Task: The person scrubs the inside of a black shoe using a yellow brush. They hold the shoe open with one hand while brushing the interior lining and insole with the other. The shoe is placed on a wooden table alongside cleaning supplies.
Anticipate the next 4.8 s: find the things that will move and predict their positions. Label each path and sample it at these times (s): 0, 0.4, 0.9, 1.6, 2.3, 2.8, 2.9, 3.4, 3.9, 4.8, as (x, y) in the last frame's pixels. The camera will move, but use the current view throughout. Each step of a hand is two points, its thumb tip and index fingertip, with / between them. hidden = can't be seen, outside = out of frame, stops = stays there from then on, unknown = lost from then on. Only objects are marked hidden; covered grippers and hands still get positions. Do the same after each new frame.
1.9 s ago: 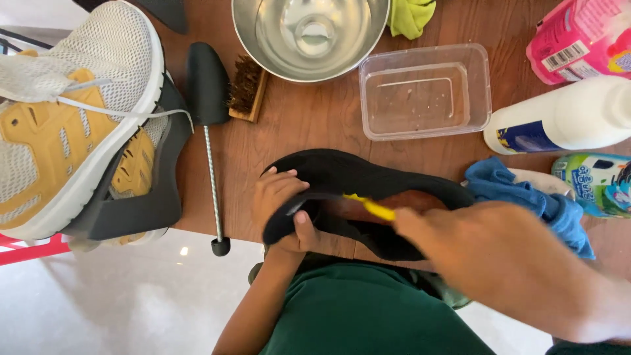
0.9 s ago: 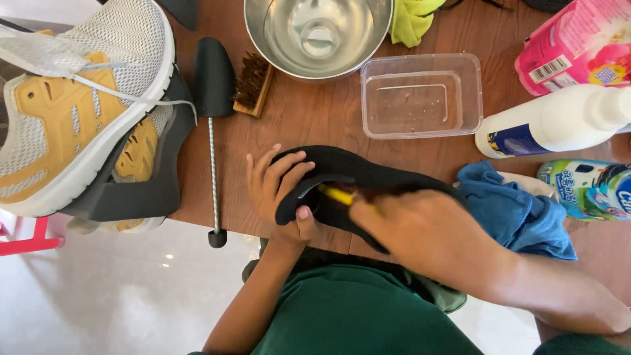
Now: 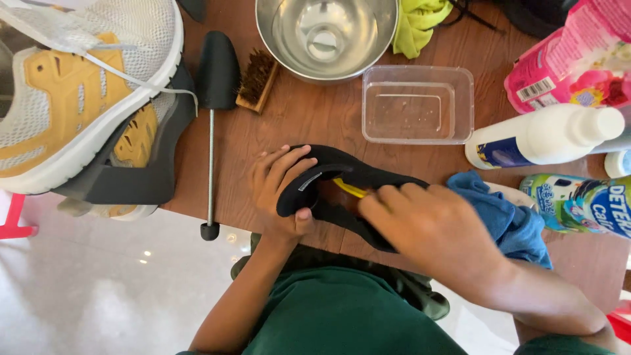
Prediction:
black shoe: (355, 189) (361, 191) (367, 186) (363, 184) (359, 184) (355, 181) (352, 182) (358, 179) stops
yellow brush: (355, 191) (365, 192) (371, 190) (382, 187) hidden hidden hidden (370, 197) (378, 202) hidden
left hand: (303, 214)/(315, 161) (333, 235)/(312, 155) (335, 215)/(326, 146) (335, 217)/(318, 147) (283, 175)/(304, 161) (298, 173)/(301, 160) (292, 167)/(301, 158) (284, 177)/(299, 160) (283, 176)/(300, 161) (287, 169)/(302, 159)
right hand: (374, 207)/(381, 213) (403, 207)/(388, 195) (372, 212)/(365, 219) (392, 199)/(359, 183) (386, 197)/(399, 218) (389, 216)/(372, 206) (384, 210)/(356, 210) (405, 206)/(376, 204) (410, 215)/(389, 211) (379, 213)/(396, 219)

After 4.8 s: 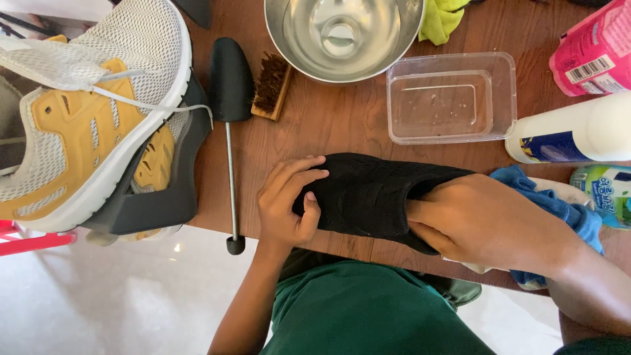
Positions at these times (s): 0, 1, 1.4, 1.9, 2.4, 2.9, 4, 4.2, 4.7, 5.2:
yellow brush: hidden (428, 218) (413, 209) (417, 210) (421, 212) hidden hidden hidden (423, 215) (444, 205)
left hand: (312, 189)/(327, 175) (311, 186)/(325, 174) (307, 185)/(324, 171) (311, 188)/(323, 173) (308, 190)/(322, 174) (297, 192)/(318, 175) (314, 182)/(321, 173) (313, 185)/(322, 174) (314, 192)/(320, 175) (321, 204)/(319, 178)
right hand: (413, 228)/(433, 233) (453, 236)/(432, 219) (451, 229)/(421, 208) (414, 215)/(435, 226) (460, 223)/(418, 204) (443, 223)/(415, 217) (414, 239)/(392, 232) (452, 222)/(410, 213) (463, 223)/(441, 225) (513, 216)/(457, 196)

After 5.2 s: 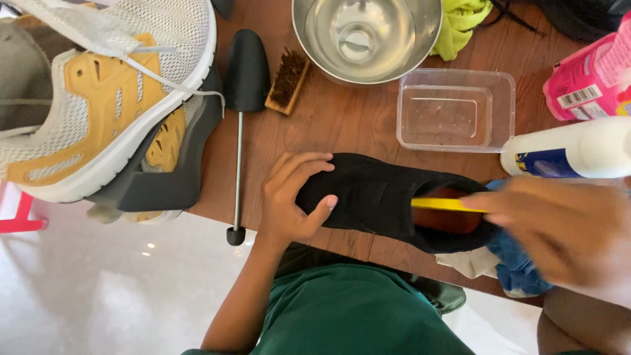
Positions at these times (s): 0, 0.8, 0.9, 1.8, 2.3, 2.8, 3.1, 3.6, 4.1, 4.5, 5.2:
black shoe: (396, 200) (408, 203) (413, 201) (417, 203) (415, 196) (418, 198) (412, 208) (426, 212) (441, 187) (442, 176) (439, 172)
yellow brush: (449, 204) (516, 286) (513, 272) (490, 237) (474, 241) (396, 259) (545, 262) (624, 179) (509, 121) (500, 109) (502, 110)
left hand: (335, 193)/(333, 170) (358, 251)/(350, 197) (361, 250)/(352, 195) (355, 220)/(350, 182) (351, 212)/(348, 178) (356, 213)/(353, 178) (353, 220)/(352, 182) (400, 254)/(390, 175) (448, 211)/(446, 147) (450, 200)/(440, 146) (452, 198)/(437, 150)
right hand: (512, 218)/(463, 195) outside/(602, 284) outside/(608, 272) (555, 214)/(544, 229) (529, 229)/(518, 224) (408, 241)/(419, 242) (621, 255)/(599, 272) (605, 211)/outside (544, 149)/(542, 123) (516, 148)/(526, 109) (523, 146)/(533, 112)

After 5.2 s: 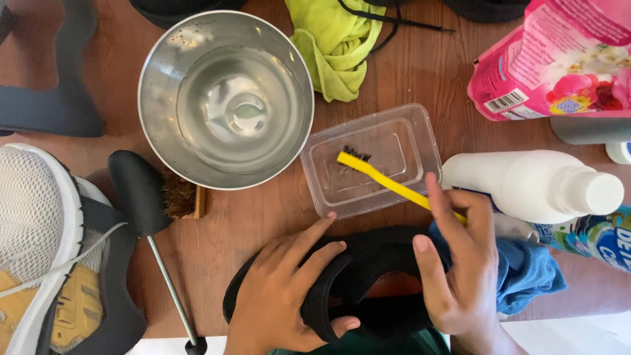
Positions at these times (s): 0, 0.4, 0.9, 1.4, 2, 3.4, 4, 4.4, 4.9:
black shoe: (347, 281) (344, 282) (341, 288) (333, 315) (322, 327) (309, 317) (313, 311) (309, 318) (316, 318)
yellow brush: (398, 187) (412, 186) (401, 197) (404, 221) (502, 264) hidden hidden hidden (339, 301)
left hand: (361, 319)/(344, 246) (357, 320)/(343, 249) (352, 322)/(333, 266) (323, 323)/(318, 273) (319, 344)/(292, 313) outside/(244, 288) outside/(243, 290) outside/(246, 291) outside/(244, 292)
right hand: (424, 238)/(434, 178) (445, 245)/(462, 189) (452, 230)/(442, 199) (445, 240)/(437, 215) (543, 288)/(557, 273) (396, 309)/(348, 294) (361, 320)/(332, 312) (357, 344)/(333, 325) (392, 322)/(347, 298)

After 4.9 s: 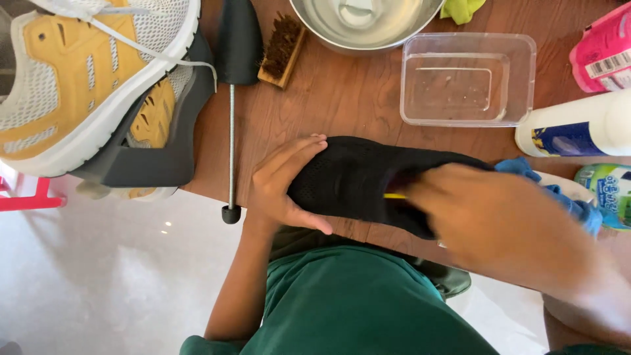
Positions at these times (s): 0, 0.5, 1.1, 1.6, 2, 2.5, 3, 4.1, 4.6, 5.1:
black shoe: (386, 185) (391, 191) (390, 191) (395, 191) (401, 192) (402, 194) (388, 190) (398, 184) (402, 187) (397, 190)
yellow brush: (396, 196) (395, 204) (397, 207) (412, 224) (411, 231) (482, 220) hidden (399, 213) (408, 211) (418, 208)
left hand: (338, 240)/(323, 146) (360, 237)/(327, 149) (388, 245)/(354, 167) (390, 245)/(353, 167) (386, 244)/(352, 165) (385, 246)/(357, 157) (395, 249)/(358, 158) (373, 273)/(349, 168) (323, 256)/(336, 166) (317, 245)/(334, 167)
right hand: (445, 226)/(407, 194) (444, 228)/(414, 206) (440, 222)/(408, 209) (483, 256)/(433, 223) (484, 270)/(433, 235) (513, 234)/(462, 207) (446, 234)/(405, 204) (407, 228)/(394, 213) (396, 225)/(384, 220) (442, 233)/(452, 235)

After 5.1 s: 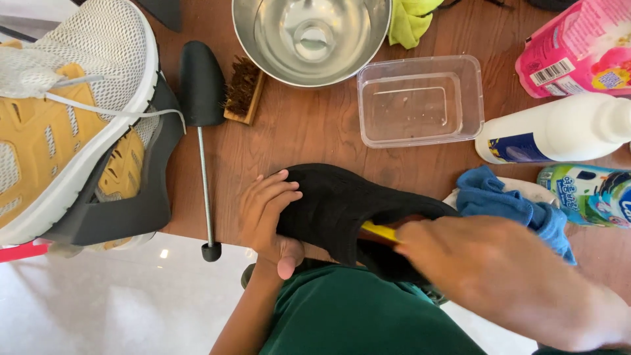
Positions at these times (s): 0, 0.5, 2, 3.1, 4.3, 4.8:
yellow brush: (383, 232) hidden (424, 226) (414, 236) (419, 224) (413, 227)
left hand: (284, 283)/(301, 198) (283, 272)/(300, 195) (316, 222)/(315, 171) (354, 231)/(374, 189) (363, 217)/(366, 177) (370, 226)/(368, 181)
right hand: (406, 255)/(416, 255) (389, 255)/(378, 264) (446, 233)/(447, 228) (434, 240)/(431, 234) (424, 233)/(431, 229) (429, 236)/(440, 239)

